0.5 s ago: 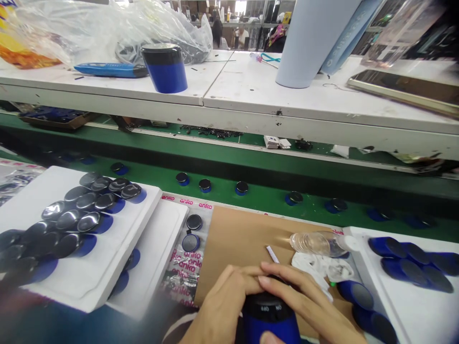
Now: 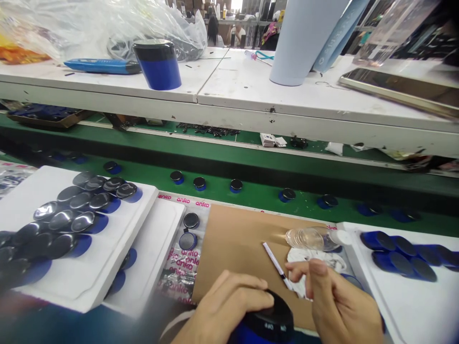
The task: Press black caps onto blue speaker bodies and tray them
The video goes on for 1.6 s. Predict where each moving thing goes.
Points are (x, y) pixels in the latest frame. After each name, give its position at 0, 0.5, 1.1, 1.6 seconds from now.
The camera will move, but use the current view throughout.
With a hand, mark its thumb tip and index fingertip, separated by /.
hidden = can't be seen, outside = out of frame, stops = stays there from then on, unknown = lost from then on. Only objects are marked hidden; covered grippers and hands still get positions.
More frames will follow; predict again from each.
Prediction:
blue speaker with black cap: (263, 311) (265, 310) (242, 225) (252, 195)

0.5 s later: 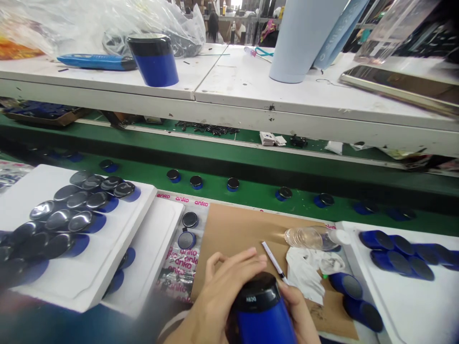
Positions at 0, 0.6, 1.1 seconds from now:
blue speaker with black cap: (263, 311) (241, 224) (252, 194)
left hand: (248, 297)/(265, 265) (197, 247)/(191, 219) (124, 203)/(105, 192)

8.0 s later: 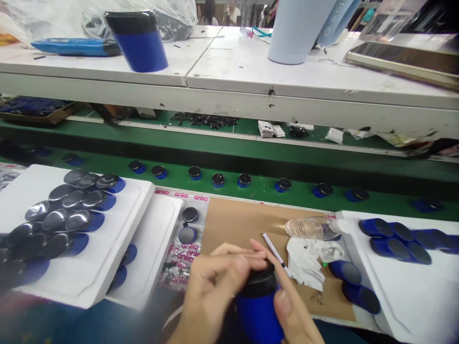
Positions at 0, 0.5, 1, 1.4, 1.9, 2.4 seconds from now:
blue speaker with black cap: (258, 301) (259, 277) (272, 282) (269, 279) (262, 268) (236, 224)
left hand: (243, 253)/(259, 261) (276, 315)/(261, 239) (204, 326)/(228, 288) (201, 277)/(229, 291) (259, 303)/(276, 291) (185, 260)/(197, 257)

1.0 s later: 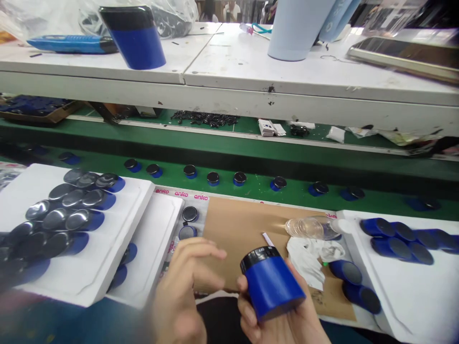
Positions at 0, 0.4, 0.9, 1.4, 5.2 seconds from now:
blue speaker with black cap: (271, 283) (268, 279) (262, 269) (237, 226) (232, 177)
blue speaker with black cap: (190, 214) (190, 214) (190, 214) (190, 214) (236, 293)
left hand: (200, 329)/(226, 289) (198, 278)/(227, 292) (257, 304)/(275, 292) (184, 259)/(196, 257) outside/(243, 271)
right hand: (284, 255)/(243, 273) (281, 261)/(242, 266) (281, 263)/(253, 248) (232, 224)/(239, 211) (251, 308)/(248, 243)

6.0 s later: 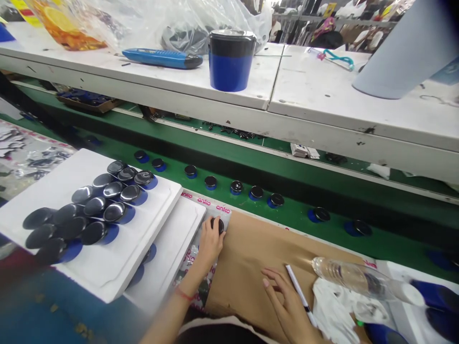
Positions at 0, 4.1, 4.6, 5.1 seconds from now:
blue speaker with black cap: hidden outside outside (275, 270)
left hand: (225, 229)/(221, 219) (290, 342)/(323, 330) outside/(331, 314) (293, 301)/(304, 294)
right hand: (266, 278)/(261, 273) outside/(293, 307) unknown

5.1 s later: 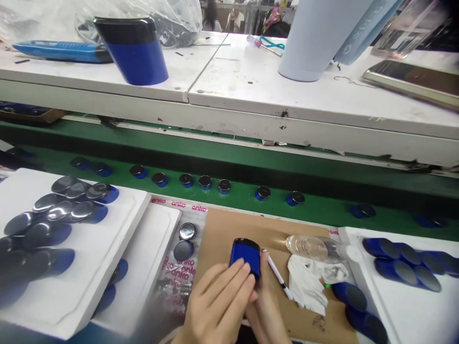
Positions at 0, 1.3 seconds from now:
blue speaker with black cap: (245, 260) (240, 190)
left hand: (244, 290)/(254, 281) (73, 248)/(54, 249)
right hand: (262, 250)/(238, 249) (252, 262)/(254, 254)

